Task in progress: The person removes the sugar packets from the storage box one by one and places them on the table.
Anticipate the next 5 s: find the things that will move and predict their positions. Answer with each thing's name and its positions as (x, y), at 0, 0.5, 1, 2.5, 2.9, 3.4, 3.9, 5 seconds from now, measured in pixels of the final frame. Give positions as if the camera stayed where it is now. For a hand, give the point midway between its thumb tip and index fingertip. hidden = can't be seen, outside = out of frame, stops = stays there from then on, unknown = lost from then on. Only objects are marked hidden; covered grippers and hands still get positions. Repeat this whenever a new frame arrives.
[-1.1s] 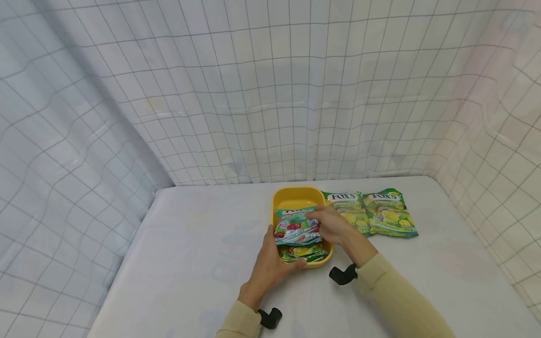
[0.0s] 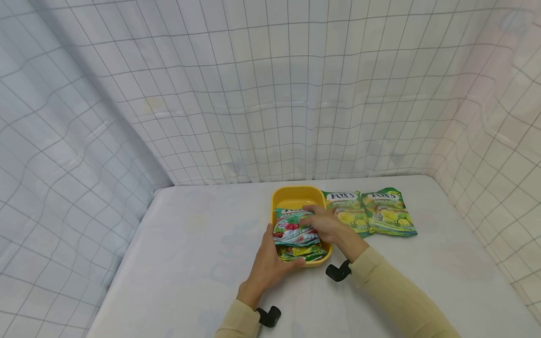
teal Fox's mint candy packet: (297, 227) (297, 227) (300, 223) (339, 224) (347, 228) (360, 232) (362, 239) (356, 257)
right hand: (290, 214) (290, 216) (294, 215) (337, 217) (345, 218) (358, 224) (361, 231) (352, 249)

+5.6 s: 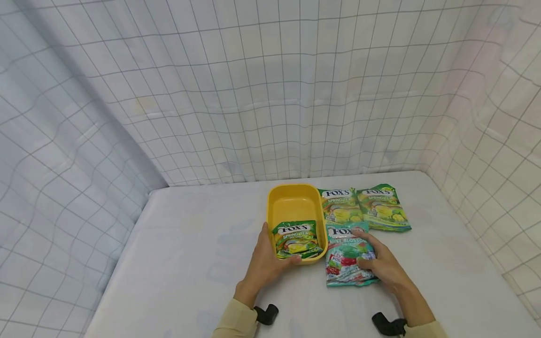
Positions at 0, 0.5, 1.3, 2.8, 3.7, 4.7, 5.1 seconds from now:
right hand: (346, 246) (345, 248) (358, 235) (325, 214) (303, 215) (290, 222) (290, 220)

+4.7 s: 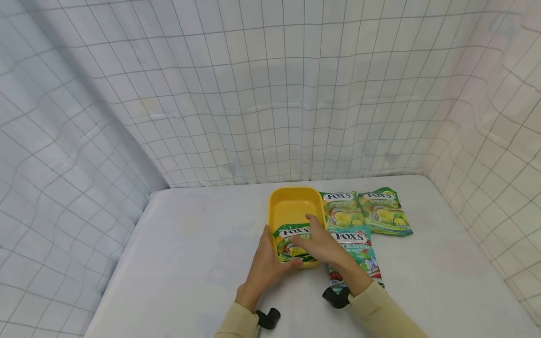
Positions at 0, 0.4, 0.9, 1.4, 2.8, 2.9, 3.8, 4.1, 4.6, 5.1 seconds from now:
green Fox's candy packet: (297, 244) (296, 244) (296, 242) (296, 240) (294, 237) (294, 237) (297, 232) (300, 230) (310, 227) (327, 225)
right hand: (291, 225) (291, 223) (294, 224) (296, 225) (289, 233) (289, 233) (293, 230) (298, 228) (310, 225) (328, 224)

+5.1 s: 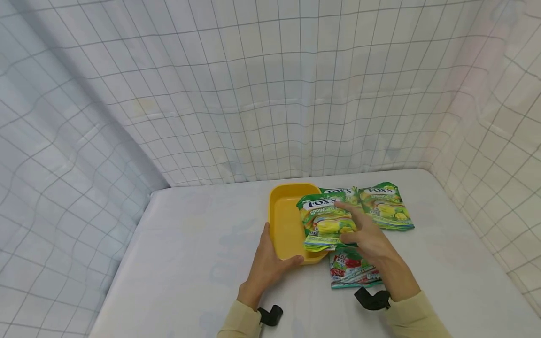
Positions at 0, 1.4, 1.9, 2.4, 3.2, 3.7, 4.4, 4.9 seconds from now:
green Fox's candy packet: (327, 222) (375, 221) (386, 224) (395, 227) (403, 237) (402, 244) (401, 248) (401, 249)
right hand: (329, 220) (374, 222) (386, 225) (393, 227) (402, 236) (401, 242) (398, 247) (402, 247)

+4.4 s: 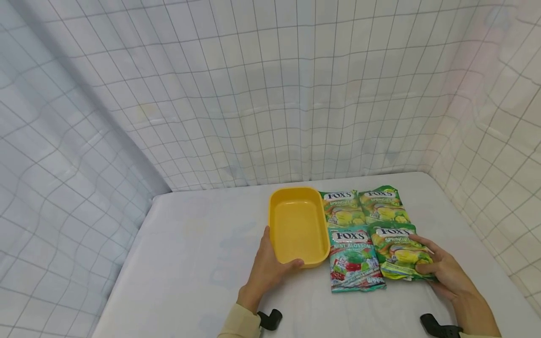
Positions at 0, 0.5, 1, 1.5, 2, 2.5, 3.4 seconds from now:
right hand: (399, 250) (402, 251) (399, 246) (403, 241) (408, 237) (402, 232) (382, 224)

